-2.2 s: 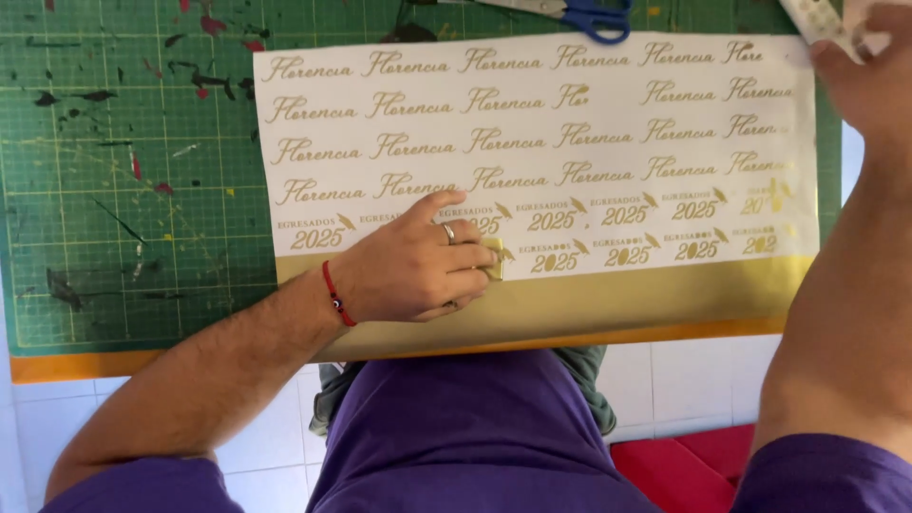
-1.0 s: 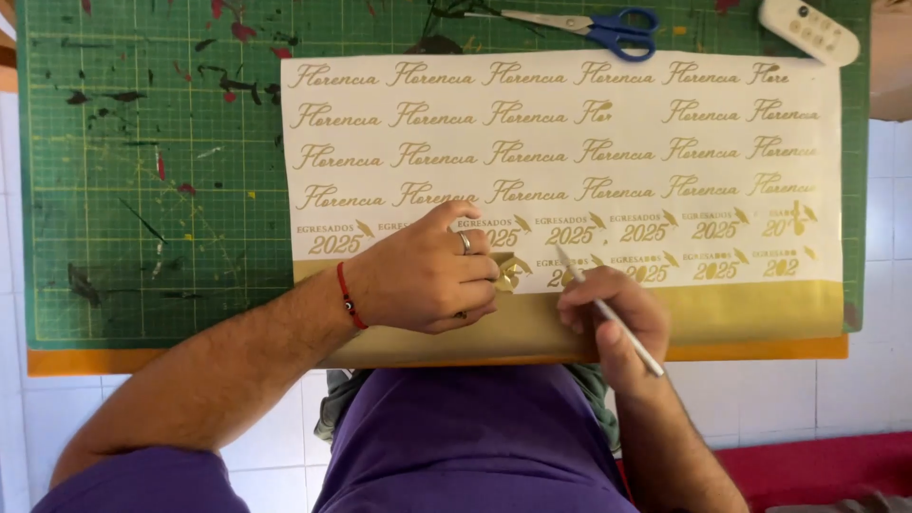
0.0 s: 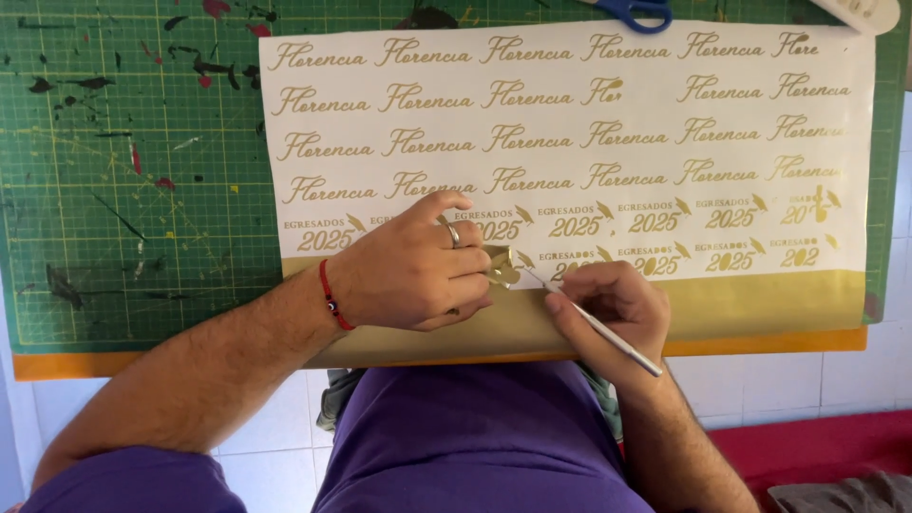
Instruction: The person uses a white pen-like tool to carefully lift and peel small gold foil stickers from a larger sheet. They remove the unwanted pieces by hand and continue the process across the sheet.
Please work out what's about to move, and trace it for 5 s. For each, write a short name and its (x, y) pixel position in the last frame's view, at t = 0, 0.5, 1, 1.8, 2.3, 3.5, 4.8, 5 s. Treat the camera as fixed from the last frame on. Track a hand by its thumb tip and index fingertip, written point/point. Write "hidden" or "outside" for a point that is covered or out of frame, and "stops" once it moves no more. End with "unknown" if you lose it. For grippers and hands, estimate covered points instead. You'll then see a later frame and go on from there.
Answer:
white craft knife: (593, 322) (571, 323) (570, 325) (569, 323) (566, 322) (573, 322) stops
left hand: (497, 291)/(468, 283) (497, 289)/(467, 279) (501, 287)/(467, 280) (500, 289)/(468, 280) (504, 280)/(473, 276) (510, 282)/(479, 277) (519, 280)/(494, 269) (520, 279)/(499, 267)
right hand: (552, 297)/(570, 279) (531, 297)/(549, 295) stops

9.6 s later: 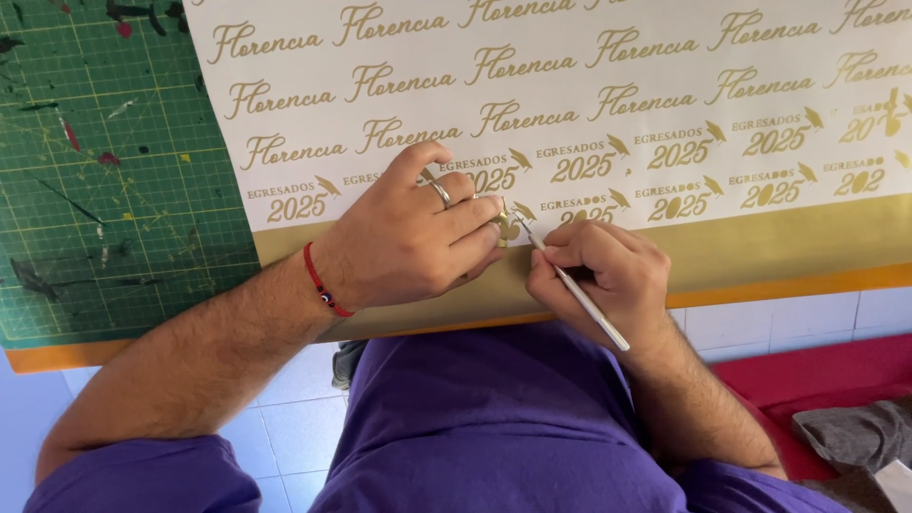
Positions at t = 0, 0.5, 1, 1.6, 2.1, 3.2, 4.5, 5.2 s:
white craft knife: (573, 284) (575, 284) (572, 280) (581, 277) (630, 263) (584, 301) (589, 299) (568, 284)
left hand: (505, 229)/(475, 231) (507, 233)/(474, 232) (505, 228)/(470, 233) (507, 234)/(468, 233) (498, 229)/(460, 236) (491, 225)/(465, 232) (477, 209)/(456, 230) (485, 217)/(465, 230)
right hand: (542, 249)/(558, 267) (542, 248)/(561, 269) (538, 248)/(555, 263) (542, 248)/(556, 242) (610, 285)/(593, 247) (544, 267)/(556, 280) (547, 261)/(561, 280) (528, 248)/(543, 256)

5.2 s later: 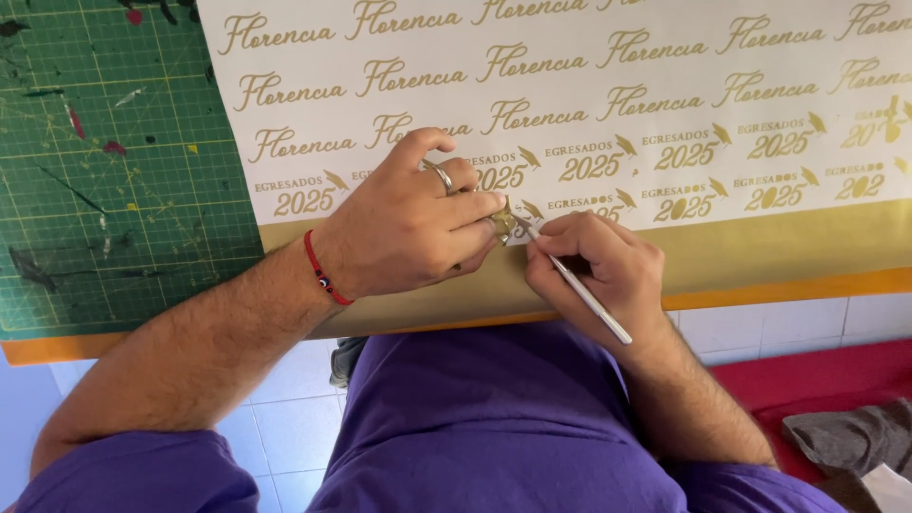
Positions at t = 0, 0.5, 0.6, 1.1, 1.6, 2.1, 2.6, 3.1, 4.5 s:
white craft knife: (574, 282) (577, 280) (574, 280) (568, 274) (545, 263) (539, 262) (601, 287) (587, 285) (574, 269)
peeled gold foil scrap: (503, 221) (504, 222) (504, 222) (505, 225) (491, 223) (490, 223) (485, 222) stops
left hand: (495, 214)/(474, 226) (496, 211)/(468, 227) (498, 210)/(469, 225) (498, 212)/(473, 224) (479, 219)/(445, 235) (483, 234)/(444, 231) (462, 226)/(437, 238) (466, 233)/(437, 234) (463, 236)/(431, 235)
right hand: (535, 246)/(550, 254) (537, 243)/(554, 249) (537, 245)/(554, 250) (529, 262)/(521, 246) (497, 255)/(521, 250) (481, 268)/(515, 255) (597, 291)/(541, 239) (540, 260)/(560, 263) (528, 244)/(541, 249)

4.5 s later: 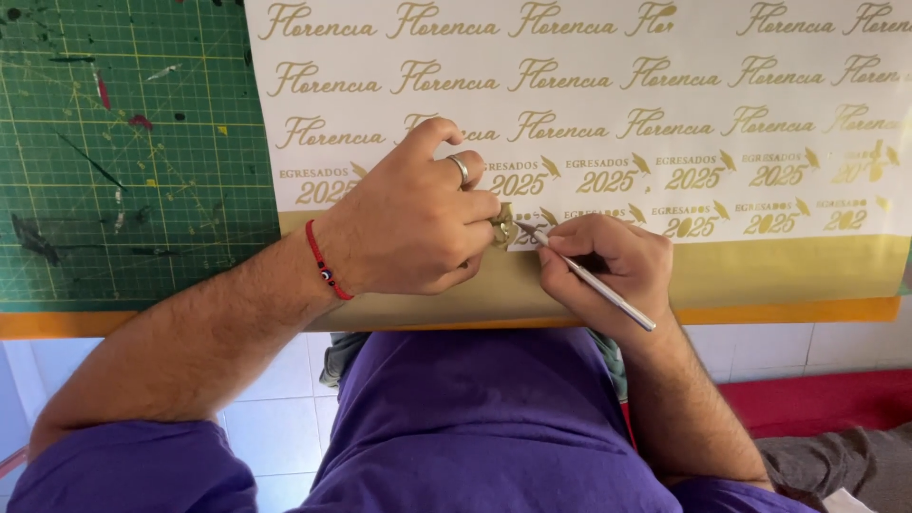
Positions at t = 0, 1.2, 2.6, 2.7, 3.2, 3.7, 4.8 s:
white craft knife: (587, 276) (559, 269) (542, 268) (540, 267) (593, 279) (598, 227) (567, 257)
left hand: (485, 237)/(454, 234) (482, 236)/(451, 231) (459, 229)/(430, 231) (459, 230)/(429, 230) (472, 219)/(436, 225) (460, 184)/(441, 229) (481, 214)/(461, 242)
right hand: (544, 250)/(557, 255) (509, 266)/(526, 255) (493, 289)/(515, 250) (493, 288)/(517, 250) (594, 315)/(550, 255) (545, 245)/(572, 205) (548, 248)/(555, 217)

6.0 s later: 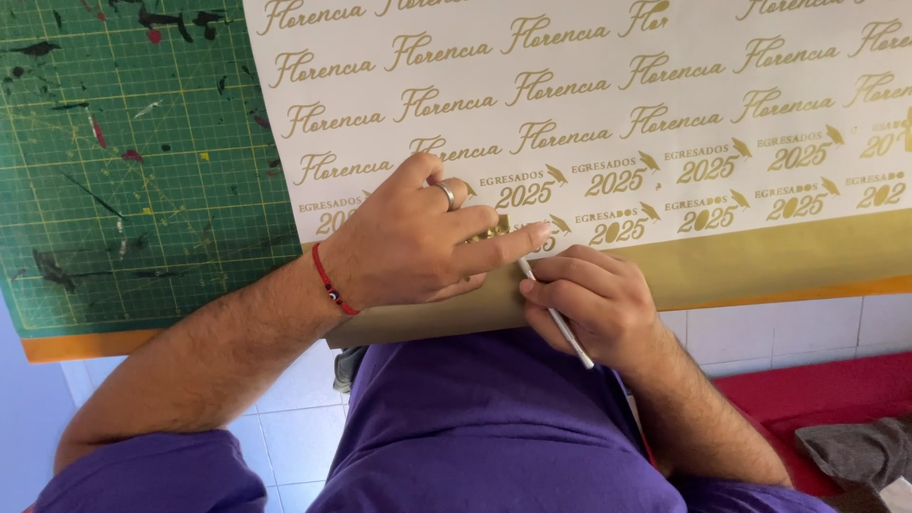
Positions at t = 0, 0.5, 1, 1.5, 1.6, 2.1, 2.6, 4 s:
peeled gold foil scrap: (494, 228) (504, 245) stops
left hand: (493, 248)/(542, 231) (498, 240)/(490, 232) (494, 233)/(485, 238) (492, 232)/(484, 237) (492, 231)/(485, 239) (489, 230)/(479, 241) (489, 230)/(474, 241) (483, 223)/(468, 246)
right hand: (526, 286)/(533, 295) (532, 284)/(544, 281) (540, 275)/(553, 292) (543, 276)/(554, 293) (543, 272)/(554, 291) (542, 273)/(555, 292) (544, 270)/(555, 291) (529, 273)/(552, 299)

